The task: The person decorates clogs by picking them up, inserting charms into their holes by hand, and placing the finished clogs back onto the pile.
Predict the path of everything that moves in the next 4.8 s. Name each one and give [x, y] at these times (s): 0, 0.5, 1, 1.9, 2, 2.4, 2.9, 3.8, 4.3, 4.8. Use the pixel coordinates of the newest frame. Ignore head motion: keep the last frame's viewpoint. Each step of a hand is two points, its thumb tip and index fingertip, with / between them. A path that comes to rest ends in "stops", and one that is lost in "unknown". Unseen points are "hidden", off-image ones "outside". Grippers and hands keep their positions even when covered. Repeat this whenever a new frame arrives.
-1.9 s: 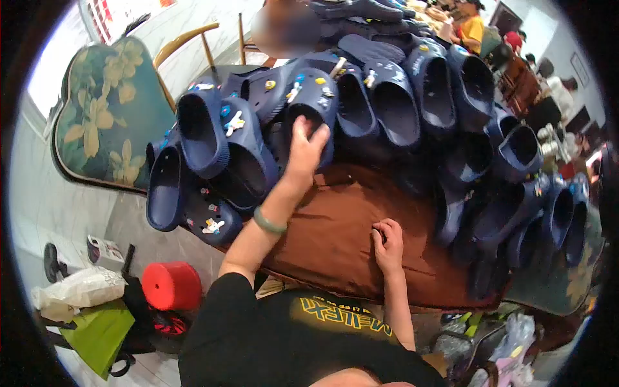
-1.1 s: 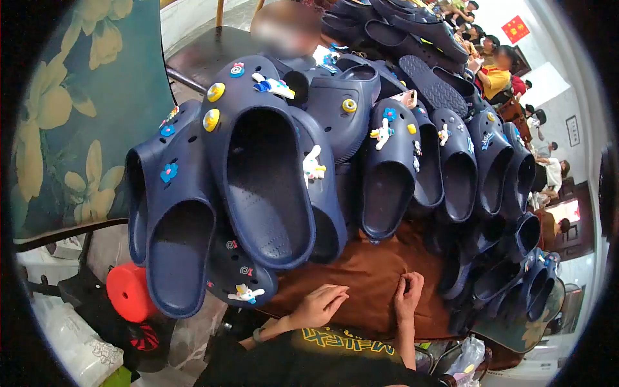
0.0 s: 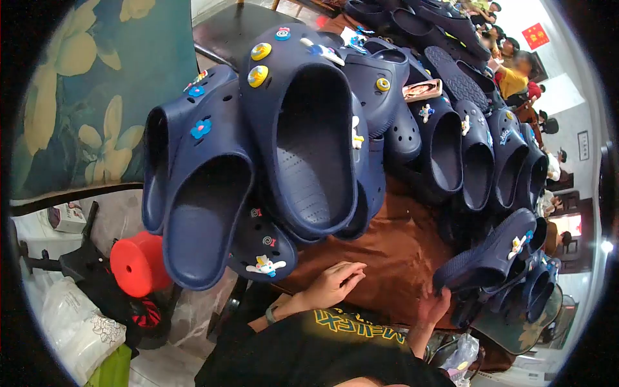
navy clog with bunny, flower and yellow charms: [486, 254] [457, 223] [401, 151] [391, 149] stops
navy clog with Alice banners: [538, 235] [538, 235] [538, 235] [538, 235] [538, 235] [535, 240] [512, 272] [415, 281] [392, 278] [401, 276]
blue Alice banner charm: hidden hidden hidden hidden hidden hidden hidden [425, 262] [415, 258] [456, 254]
left hand: [361, 277]/[364, 266] [359, 278]/[363, 265] [356, 275]/[360, 262] [364, 275]/[366, 268] [362, 275]/[365, 268] [360, 274]/[362, 267] [384, 292]/[389, 276] [404, 294]/[397, 292] [410, 287]/[409, 279] [416, 289]/[413, 279]
right hand: [442, 290]/[445, 277] [416, 274]/[419, 257] [393, 206]/[399, 188] [533, 202]/[526, 204] [538, 203]/[525, 204] [519, 250]/[531, 248] [474, 300]/[481, 300] [431, 279]/[439, 261] [418, 261]/[415, 254] [451, 259]/[452, 253]

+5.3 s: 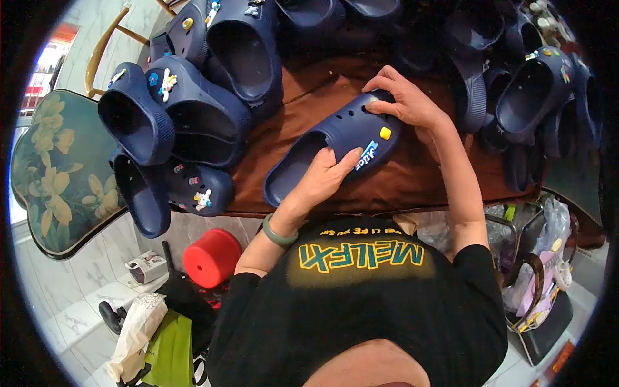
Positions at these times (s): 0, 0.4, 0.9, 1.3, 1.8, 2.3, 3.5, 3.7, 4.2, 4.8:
navy clog with Alice banners: [336, 145] [334, 145] [337, 146] [338, 145] [336, 142] [335, 139] [326, 136] stops
blue Alice banner charm: hidden hidden hidden [415, 100] [406, 143] hidden [411, 126] stops
blue Alice banner charm: [366, 156] [366, 156] [366, 156] [366, 156] [366, 156] [366, 156] [354, 160] [353, 161] [373, 174] [410, 151]
round grey charm: [372, 104] [368, 97] hidden hidden hidden hidden hidden hidden hidden [412, 115]
yellow square charm: [385, 133] [385, 133] [385, 133] [385, 133] [386, 131] hidden hidden hidden [398, 110] [398, 110]
left hand: [362, 152]/[363, 142] [358, 150]/[360, 142] [360, 154]/[361, 144] [362, 152]/[365, 137] [355, 166]/[364, 131] [351, 163]/[360, 132] [348, 140]/[351, 138] [346, 137]/[350, 140] [346, 135]/[352, 141] [352, 139]/[357, 132]
right hand: [371, 111]/[367, 93] [367, 99]/[371, 91] [366, 80]/[376, 83] [418, 79]/[403, 87] [382, 145]/[382, 121] [382, 122]/[383, 120] [358, 167]/[352, 145] [360, 167]/[354, 150] [370, 174]/[373, 168] [407, 156]/[408, 147]

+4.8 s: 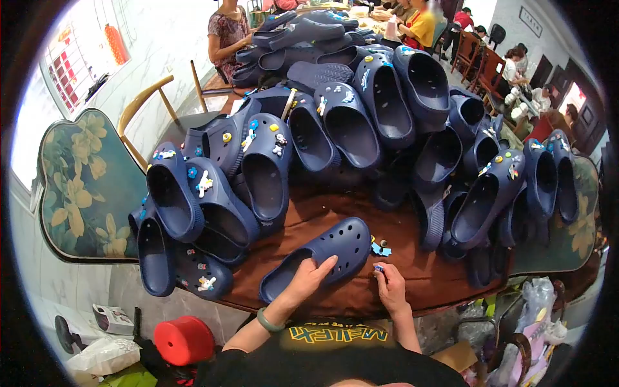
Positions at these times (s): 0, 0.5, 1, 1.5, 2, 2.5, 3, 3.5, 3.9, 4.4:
navy clog with Alice banners: [317, 257] [317, 258] [315, 262] [310, 263] [308, 262] [308, 262] [313, 263] [309, 262] [303, 265] [300, 263]
blue Alice banner charm: [381, 251] [381, 251] [381, 251] [381, 251] [381, 251] [378, 250] [376, 249] [376, 252] [323, 239] [319, 242]
blue Alice banner charm: [378, 269] [376, 270] [393, 265] [346, 276] [327, 271] stops
left hand: [334, 259]/[338, 254] [335, 260]/[340, 252] [324, 267]/[325, 267] [322, 259]/[332, 263] [321, 257]/[330, 269] [324, 263]/[325, 272] [332, 276]/[332, 260] [331, 277]/[331, 259] [329, 280]/[327, 267] [331, 279]/[325, 275]
right hand: [376, 273]/[377, 266] [375, 274]/[375, 268] [393, 266]/[395, 260] [356, 279]/[352, 272] [340, 274]/[342, 268] [341, 270]/[348, 264] [379, 256]/[383, 254] [377, 254]/[379, 247] [330, 240]/[331, 236] [335, 246]/[324, 243]

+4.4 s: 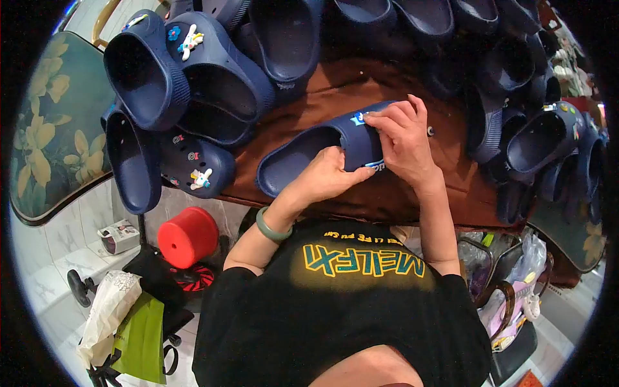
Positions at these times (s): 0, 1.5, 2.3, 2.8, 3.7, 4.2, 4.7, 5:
navy clog with Alice banners: [329, 144] [338, 142] [335, 144] [349, 146] [325, 141] [320, 142] stops
blue Alice banner charm: [361, 118] [343, 110] stops
round grey charm: [430, 131] [394, 115] [392, 111] [367, 103] stops
yellow square charm: hidden hidden hidden [417, 123] [390, 119] [380, 122] stops
left hand: [369, 172]/[359, 164] [369, 173]/[368, 145] [366, 168]/[363, 153] [372, 170]/[372, 145] [355, 166]/[346, 131] [348, 162]/[344, 139] [349, 168]/[347, 140] [347, 167]/[345, 137]
right hand: [382, 128]/[369, 120] [398, 120]/[400, 112] [401, 134]/[395, 113] [421, 129]/[426, 118] [392, 128]/[396, 118] [399, 144]/[383, 125] [395, 144]/[378, 119] [395, 145]/[379, 121]

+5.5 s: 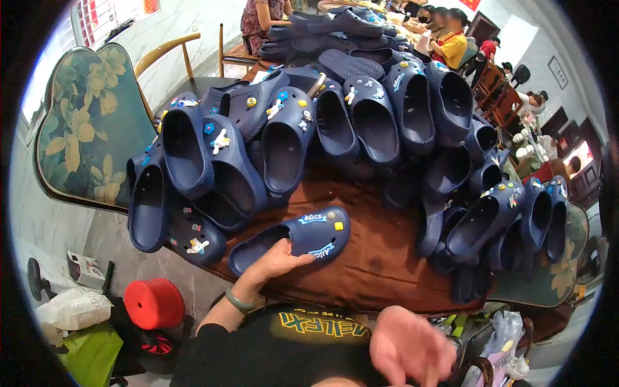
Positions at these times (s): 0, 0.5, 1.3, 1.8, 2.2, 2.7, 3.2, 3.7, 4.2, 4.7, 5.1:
navy clog with Alice banners: [293, 239] [292, 240] [296, 239] [295, 239] [295, 240] [294, 239] [293, 240] [339, 196] [355, 96] [346, 146] [346, 146]
left hand: [314, 257]/[315, 238] [314, 260]/[313, 238] [315, 258]/[314, 237] [314, 258]/[312, 236] [314, 258]/[312, 237] [313, 259]/[313, 237] [312, 258]/[310, 237] [346, 217]/[346, 187] [368, 84]/[365, 84] [372, 150]/[367, 125] outside/[452, 379]
right hand: [395, 380]/[408, 381] outside [389, 386]/outside [375, 382]/outside [369, 376]/outside [374, 377]/outside outside [396, 269]/[397, 259] [378, 259]/[378, 253] stops

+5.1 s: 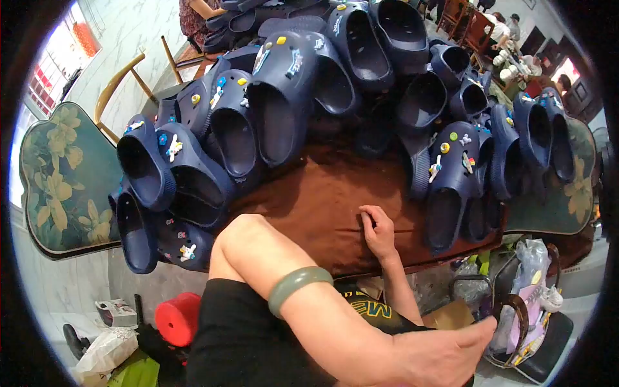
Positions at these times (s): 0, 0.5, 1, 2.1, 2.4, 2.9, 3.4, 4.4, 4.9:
navy clog with bunny, flower and yellow charms: [233, 124] [233, 124] [233, 124] [235, 113] [256, 118] [337, 149] [328, 185] [295, 225] [299, 230]
navy clog with Alice banners: [282, 97] [282, 97] [266, 124] [187, 129] [191, 124] [238, 106] [240, 113] stops
white bunny charm: [216, 98] [216, 98] [216, 98] [216, 98] [216, 98] [216, 98] [216, 98] [320, 201] [332, 188]
left hand: [448, 371]/[460, 352] [389, 370]/[407, 342] [263, 224]/[258, 216] [202, 179]/[185, 163] [199, 170]/[189, 150] [239, 161]/[215, 138] [260, 170]/[233, 146] [317, 232]/[317, 226] [328, 236]/[337, 228]
right hand: [364, 214]/[362, 208] [363, 214]/[360, 209] [311, 174]/[323, 149] [241, 145]/[253, 119] [267, 144]/[271, 121] [345, 184]/[359, 163] [339, 219]/[349, 194] [324, 204]/[321, 197] [335, 184]/[337, 189]

